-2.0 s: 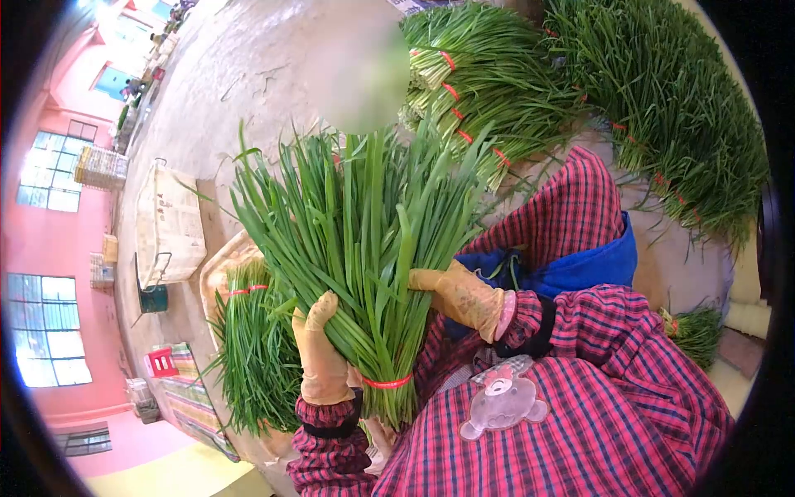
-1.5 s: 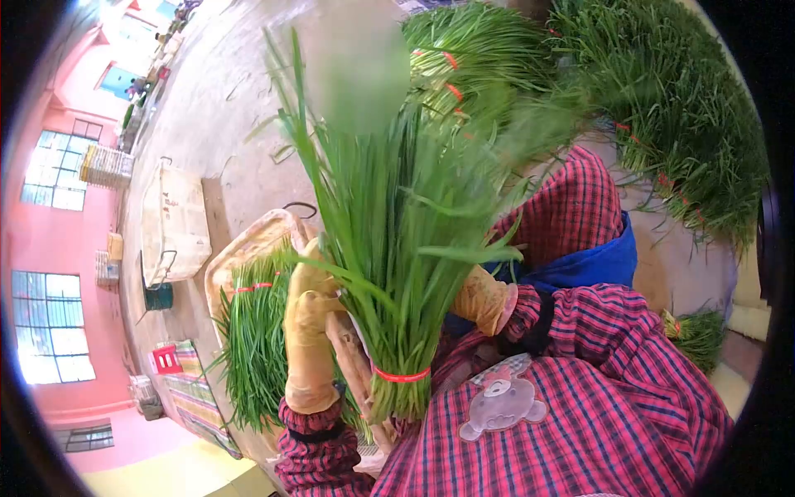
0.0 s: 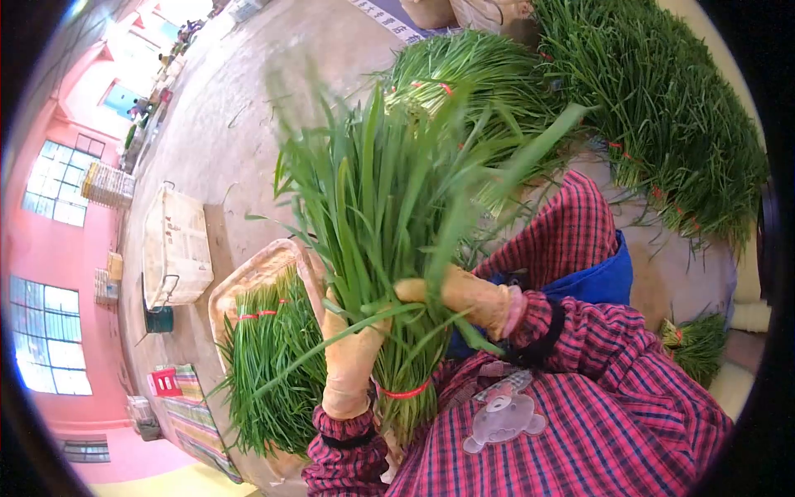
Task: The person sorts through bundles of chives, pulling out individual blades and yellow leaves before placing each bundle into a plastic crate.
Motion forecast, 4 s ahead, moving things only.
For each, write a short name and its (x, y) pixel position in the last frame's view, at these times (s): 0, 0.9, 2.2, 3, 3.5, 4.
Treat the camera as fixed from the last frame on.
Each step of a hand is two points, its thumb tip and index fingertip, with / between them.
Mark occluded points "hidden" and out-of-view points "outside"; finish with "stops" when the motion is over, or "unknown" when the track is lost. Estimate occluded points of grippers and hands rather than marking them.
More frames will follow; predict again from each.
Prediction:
chive bundle tied with red band: (395, 267) (394, 259) (446, 234) (328, 221) (336, 271) (334, 281)
left hand: (386, 307)/(352, 275) (377, 316)/(340, 279) (344, 348)/(319, 309) (304, 187)/(283, 162) (243, 236)/(262, 216) (250, 255)/(268, 229)
right hand: (420, 303)/(396, 285) (429, 288)/(402, 281) (470, 210)/(446, 216) (390, 219)/(380, 124) (377, 247)/(349, 188) (356, 248)/(330, 243)

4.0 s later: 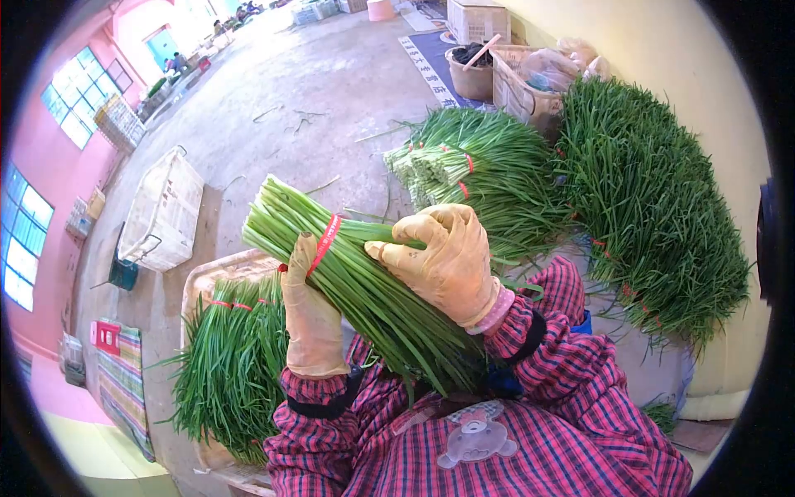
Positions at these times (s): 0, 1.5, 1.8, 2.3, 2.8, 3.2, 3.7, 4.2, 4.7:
chive bundle tied with red band: (366, 283) (392, 286) (381, 280) (395, 265) (366, 277) (381, 269) (327, 269) (297, 280) (273, 279)
left hand: (295, 240)/(315, 225) (328, 247)/(333, 229) (310, 244)/(321, 231) (343, 235)/(339, 223) (322, 248)/(313, 235) (397, 291)/(345, 235) (330, 277)/(317, 257) (306, 331)/(269, 287) (395, 400)/(364, 352)
right hand: (397, 261)/(382, 250) (416, 268)/(415, 240) (446, 231)/(454, 225) (411, 248)/(415, 237) (415, 260)/(416, 212) (389, 268)/(376, 218) (376, 347)/(373, 258) (353, 346)/(348, 290) (333, 375)/(328, 294)

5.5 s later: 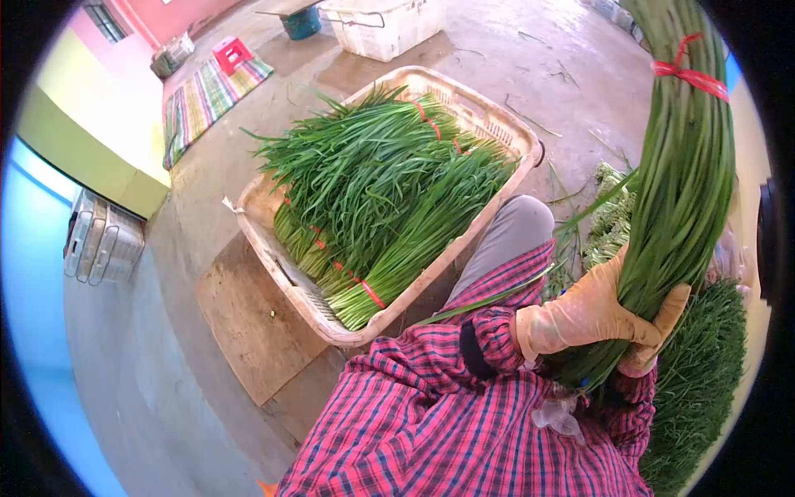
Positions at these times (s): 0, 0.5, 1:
chive bundle tied with red band: (677, 193) (545, 84) (224, 71)
left hand: (648, 341)/(669, 244) (574, 199)/(562, 144) (255, 137)/(233, 118)
right hand: (684, 282)/(678, 239) (631, 157)/(591, 120) (528, 106)/(521, 98)

